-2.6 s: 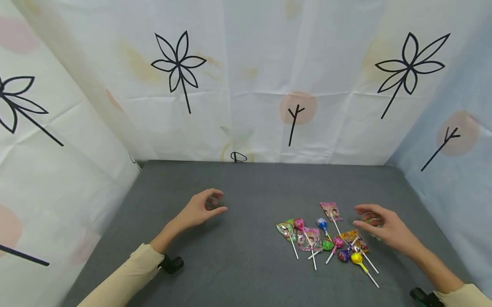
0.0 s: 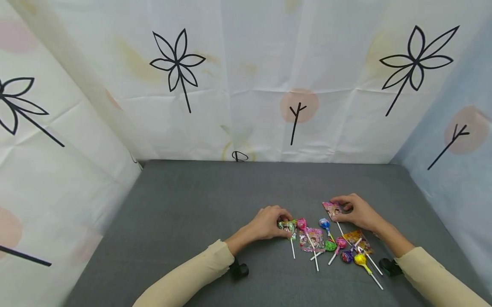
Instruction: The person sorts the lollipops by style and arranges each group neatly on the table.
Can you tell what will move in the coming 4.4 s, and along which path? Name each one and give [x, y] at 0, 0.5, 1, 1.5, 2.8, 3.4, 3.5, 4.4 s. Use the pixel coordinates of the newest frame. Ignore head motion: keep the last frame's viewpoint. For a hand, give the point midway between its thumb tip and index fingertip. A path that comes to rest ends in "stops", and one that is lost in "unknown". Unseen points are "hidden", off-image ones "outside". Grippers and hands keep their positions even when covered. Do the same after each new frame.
flat lollipop in green wrapper: [290, 229] [291, 227] [291, 227] [292, 226] [255, 206] [236, 197] [234, 195] [225, 184]
left hand: [292, 230] [292, 226] [293, 225] [291, 225] [253, 204] [234, 195] [231, 193] [223, 181]

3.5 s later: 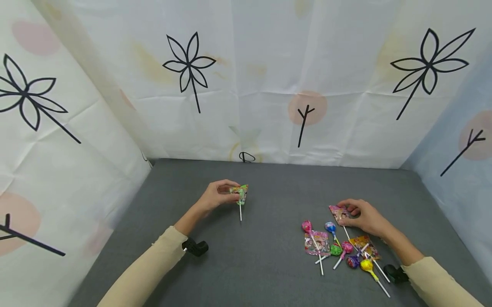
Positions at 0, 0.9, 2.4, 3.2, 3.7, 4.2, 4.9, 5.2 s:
flat lollipop in green wrapper: [241, 195] [232, 184] stops
left hand: [238, 193] [230, 181] stops

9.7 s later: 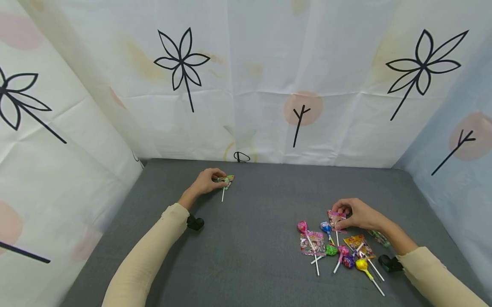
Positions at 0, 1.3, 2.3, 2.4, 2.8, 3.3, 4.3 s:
flat lollipop in pink wrapper: [337, 221] [323, 193] [267, 181] [263, 182] [248, 184] [239, 185] [238, 186]
right hand: [334, 221] [322, 190] [266, 177] [261, 178] [246, 180] [236, 180] [240, 179]

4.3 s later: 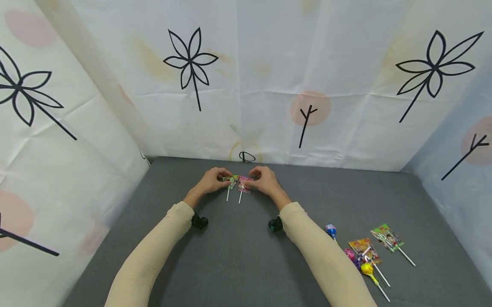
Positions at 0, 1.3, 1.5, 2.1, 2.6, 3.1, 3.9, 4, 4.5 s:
right hand: [246, 178] [294, 181] [301, 187] [317, 205] [327, 215] [329, 226] [321, 238] [320, 238] [319, 242]

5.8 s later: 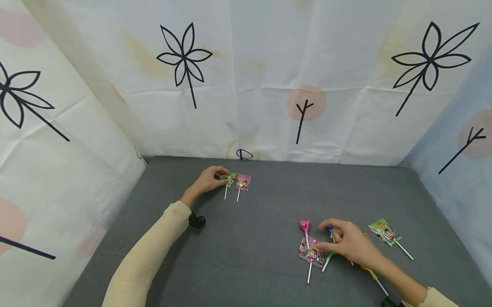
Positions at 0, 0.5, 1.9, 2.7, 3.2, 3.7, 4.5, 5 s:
flat lollipop in pink wrapper: [311, 252] [311, 252] [311, 250] [311, 253] [303, 266] [304, 266] [303, 260] [303, 254]
right hand: [317, 240] [315, 248] [311, 253] [314, 255] [314, 256] [308, 264] [311, 262] [309, 248]

